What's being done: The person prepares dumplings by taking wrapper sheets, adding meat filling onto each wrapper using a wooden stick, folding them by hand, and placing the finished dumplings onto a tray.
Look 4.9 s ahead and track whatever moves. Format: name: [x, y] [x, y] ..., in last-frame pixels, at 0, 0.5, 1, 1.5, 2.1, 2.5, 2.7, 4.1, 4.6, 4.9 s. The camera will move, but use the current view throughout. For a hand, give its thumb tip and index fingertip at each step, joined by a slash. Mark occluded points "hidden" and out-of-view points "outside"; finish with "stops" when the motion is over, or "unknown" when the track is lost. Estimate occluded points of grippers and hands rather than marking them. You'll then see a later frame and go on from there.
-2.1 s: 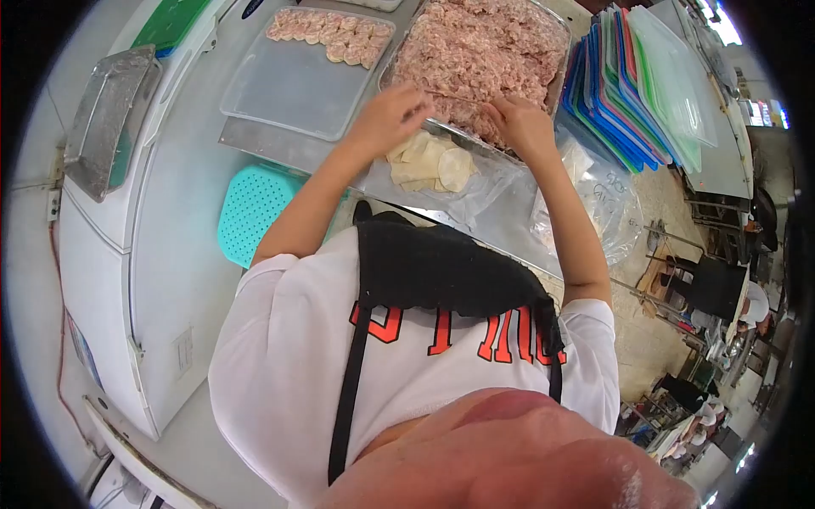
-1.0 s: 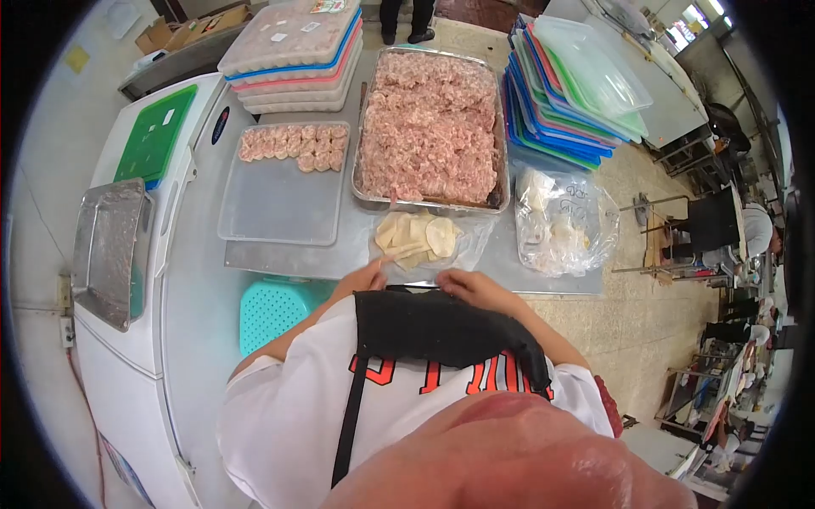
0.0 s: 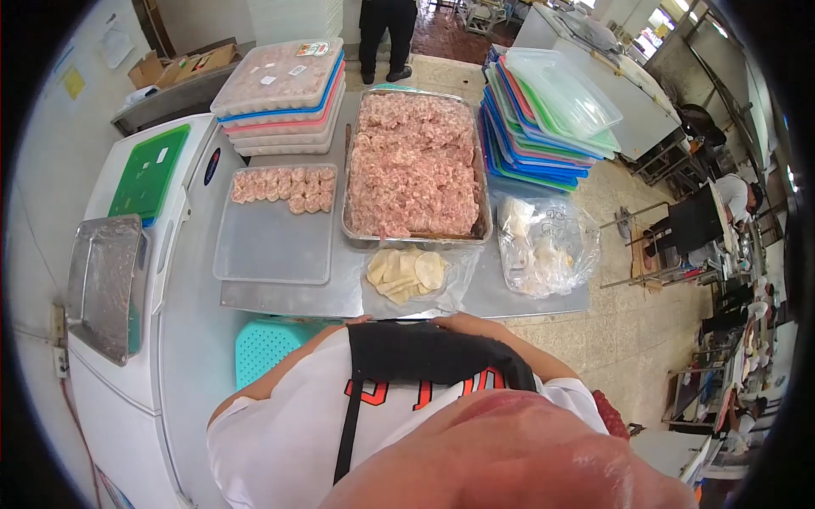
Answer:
wooden stick: [436, 235] [436, 235] [436, 235] [436, 235] [436, 235] [436, 235] [438, 235] [399, 232] [408, 231] [411, 232]
dumpling wrapper / dumpling: hidden hidden hidden hidden hidden hidden hidden [382, 245] [375, 215] [375, 215]
dumpling wrapper: hidden hidden hidden hidden hidden hidden hidden hidden [348, 197] [369, 243]
left hand: [358, 340]/[364, 320] [364, 343]/[370, 321] [379, 340]/[388, 316] [419, 328]/[444, 300] [423, 318]/[432, 293] [381, 266]/[378, 254] [379, 270]/[377, 259] [378, 244]/[383, 235] [334, 190]/[351, 174] [369, 231]/[376, 219]
right hand: [440, 337]/[427, 325] [443, 343]/[431, 331] [466, 357]/[456, 344] [511, 371]/[504, 358] [509, 336]/[501, 325] [480, 237]/[481, 224] [468, 239]/[466, 227] [405, 225]/[410, 226] [414, 232]/[419, 232] [417, 228]/[423, 228]

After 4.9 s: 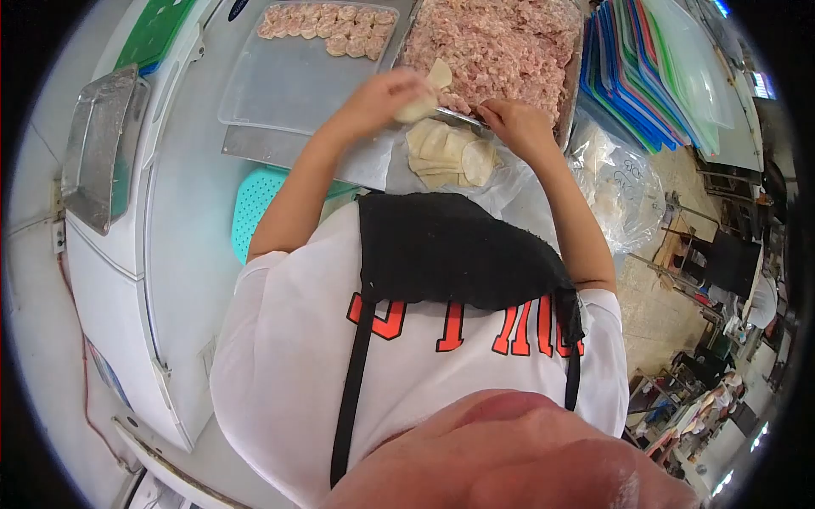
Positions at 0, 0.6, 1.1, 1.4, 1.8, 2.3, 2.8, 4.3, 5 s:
wooden stick: [474, 112] [486, 117] [487, 115] [480, 114] [502, 93] [532, 65] [505, 75] [535, 91] [522, 98]
dumpling wrapper / dumpling: [439, 74] [443, 73] [450, 64] [448, 18] [395, 16] [502, 44] [475, 45] [488, 51] [476, 61]
dumpling wrapper: [416, 108] [440, 150] [440, 150] [440, 150] [440, 150] hidden hidden hidden hidden
left hand: [422, 95]/[434, 83] [455, 84]/[449, 73] [447, 54]/[442, 51] [440, 8]/outside [375, 1]/[384, 1] [476, 12]/[502, 20] [443, 14]/[472, 12] [501, 77]/[513, 29] [484, 87]/[475, 50]
right hand: [483, 110]/[489, 113] [495, 118]/[500, 120] [498, 118]/[501, 119] [490, 118]/[493, 118] [458, 104]/[468, 105] [538, 79]/[530, 70] [525, 105]/[526, 92] [558, 112]/[551, 105] [547, 122]/[547, 112]

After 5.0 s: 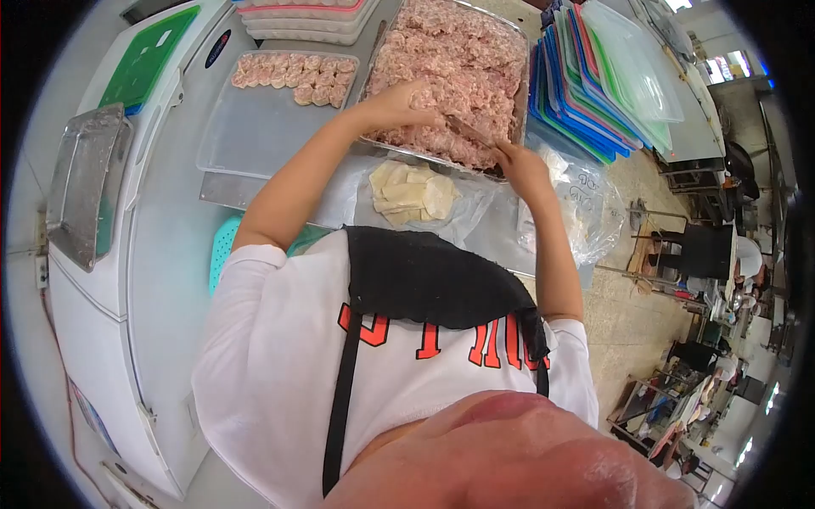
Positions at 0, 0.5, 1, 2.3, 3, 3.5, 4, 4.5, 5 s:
wooden stick: [471, 131] [468, 116] [481, 118] [487, 117] [488, 119] [449, 121] [451, 157] [434, 152] [437, 143]
dumpling wrapper / dumpling: [427, 102] [428, 99] [434, 95] [270, 99] [291, 90] stops
left hand: [436, 124]/[427, 92] [439, 121]/[434, 104] [449, 118]/[452, 94] [283, 106]/[268, 87] [297, 99]/[285, 67] [407, 192]/[412, 180] [409, 180]/[409, 178] [410, 180]/[413, 179] [421, 192]/[419, 185]
right hand: [497, 150]/[497, 141] [502, 141]/[503, 125] [509, 145]/[505, 138] [496, 145]/[488, 141] [490, 148]/[485, 142] [473, 124]/[483, 126] [464, 162]/[480, 165] [443, 152]/[456, 154] [422, 129]/[428, 128]

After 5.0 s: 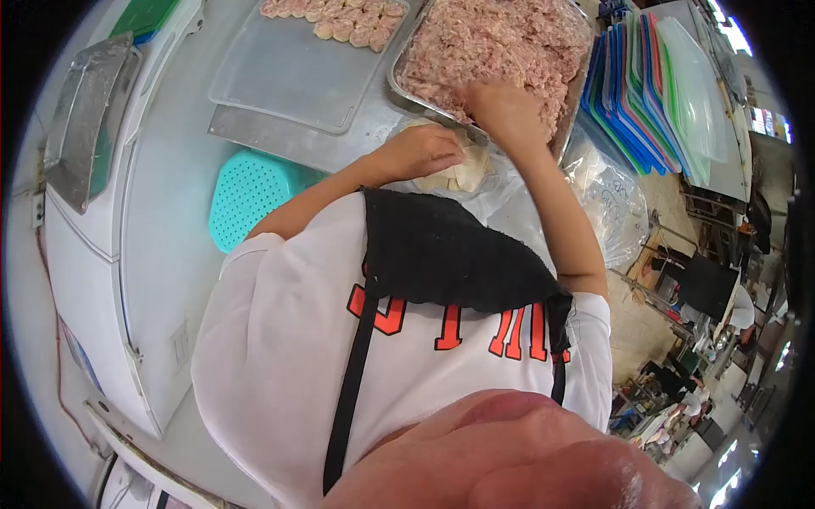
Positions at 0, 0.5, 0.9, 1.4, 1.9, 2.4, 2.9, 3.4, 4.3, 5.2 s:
wooden stick: [484, 113] [491, 105] [477, 120] [477, 105] [497, 107] [507, 75] [497, 68] [518, 81] [504, 93] [521, 106]
dumpling wrapper / dumpling: hidden hidden [449, 147] [446, 138] [407, 56] [473, 39] [471, 44] [478, 48] [481, 68] [331, 26]
left hand: [456, 162]/[455, 154] [458, 155]/[463, 149] [459, 134]/[460, 130] [445, 114]/[460, 117] [391, 28]/[417, 20] [432, 1]/[479, 9] outside/[469, 1] [491, 85]/[509, 57] [485, 93]/[504, 62] [339, 43]/[330, 19]
right hand: [471, 96]/[478, 95] [506, 107]/[509, 116] [495, 118]/[502, 131] [492, 107]/[495, 116] [511, 116]/[506, 129] [523, 105]/[525, 97] [524, 104]/[527, 89] [546, 120]/[543, 110] [532, 128]/[530, 114] [535, 132]/[523, 127]

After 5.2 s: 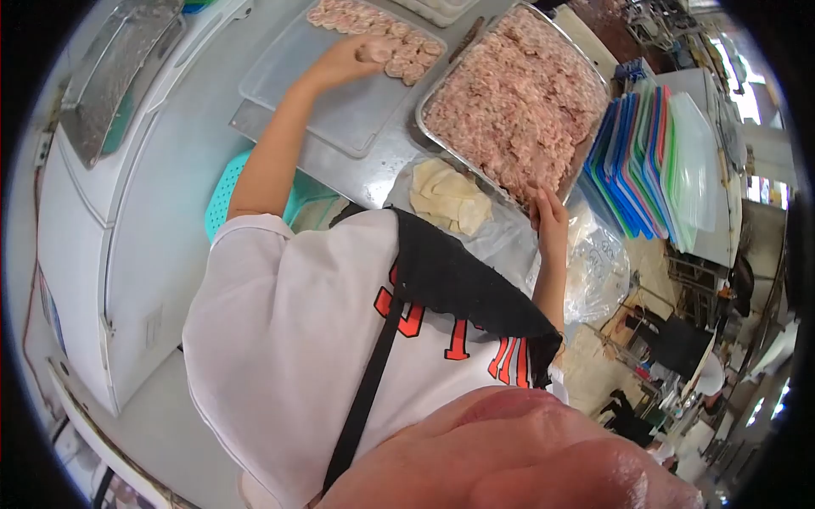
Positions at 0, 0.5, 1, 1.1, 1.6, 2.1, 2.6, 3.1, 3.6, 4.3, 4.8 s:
wooden stick: [531, 163] [545, 157] [522, 139] [517, 124] [480, 164] [470, 158] [460, 151] [517, 123] [514, 129] [545, 138] [536, 139]
dumpling wrapper / dumpling: [374, 51] [352, 41] stops
dumpling wrapper / dumpling: hidden hidden hidden hidden [454, 194] [443, 196] [398, 134] [487, 112] [491, 93] [526, 103] [521, 106]
left hand: [378, 70]/[373, 43] [353, 50]/[347, 16] [439, 155]/[449, 142] [450, 191]/[462, 181] [456, 183]/[456, 183] [443, 183]/[448, 186] [397, 115]/[406, 107] [472, 72]/[495, 76] [459, 44]/[502, 69] [520, 129]/[546, 102] [512, 127]/[516, 100]
right hand: [539, 190]/[529, 183] [542, 190]/[533, 183] [549, 163]/[554, 162] [540, 144]/[548, 150] [489, 169]/[493, 170] [495, 127]/[498, 127] [475, 154]/[486, 161] [523, 150]/[523, 142] [535, 161]/[537, 153] [563, 175]/[563, 164] [546, 166]/[548, 154]

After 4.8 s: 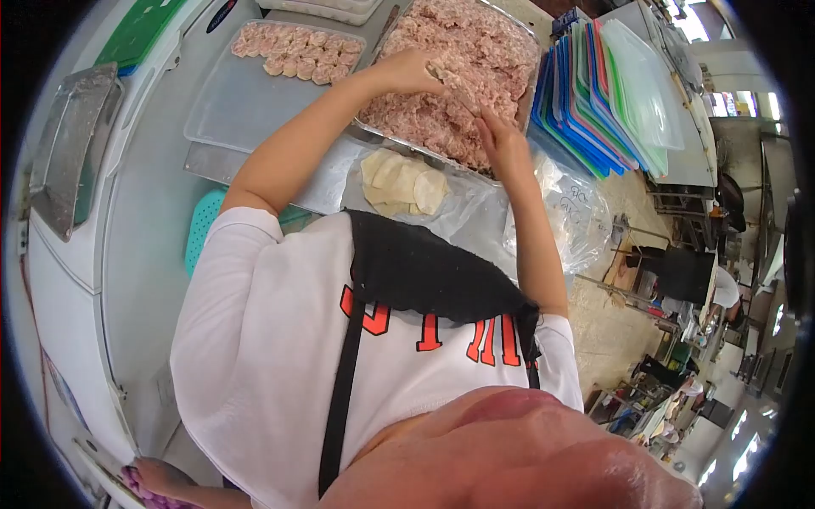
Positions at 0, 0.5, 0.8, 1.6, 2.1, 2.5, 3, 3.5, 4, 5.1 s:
wooden stick: [466, 101] [465, 103] [463, 97] [462, 97] [477, 107] [485, 117] [483, 116] [448, 88] [429, 144] [422, 142]
dumpling wrapper / dumpling: [439, 73] [441, 78] [446, 75] [438, 72] [379, 58] [251, 63] [260, 59] stops
left hand: [440, 97]/[440, 71] [454, 109]/[457, 82] [453, 102]/[442, 88] [451, 102]/[442, 75] [395, 84]/[388, 60] [261, 71]/[249, 56] [266, 66]/[253, 37] [357, 130]/[365, 109] [393, 181]/[393, 172] [390, 186]/[391, 172]
right hand: [483, 124]/[482, 112] [490, 132]/[486, 119] [481, 128]/[482, 114] [489, 127]/[491, 112] [493, 135]/[488, 131] [492, 145]/[482, 143] [483, 143]/[476, 139] [474, 97]/[484, 101] [440, 150]/[448, 153] [434, 146]/[444, 153]

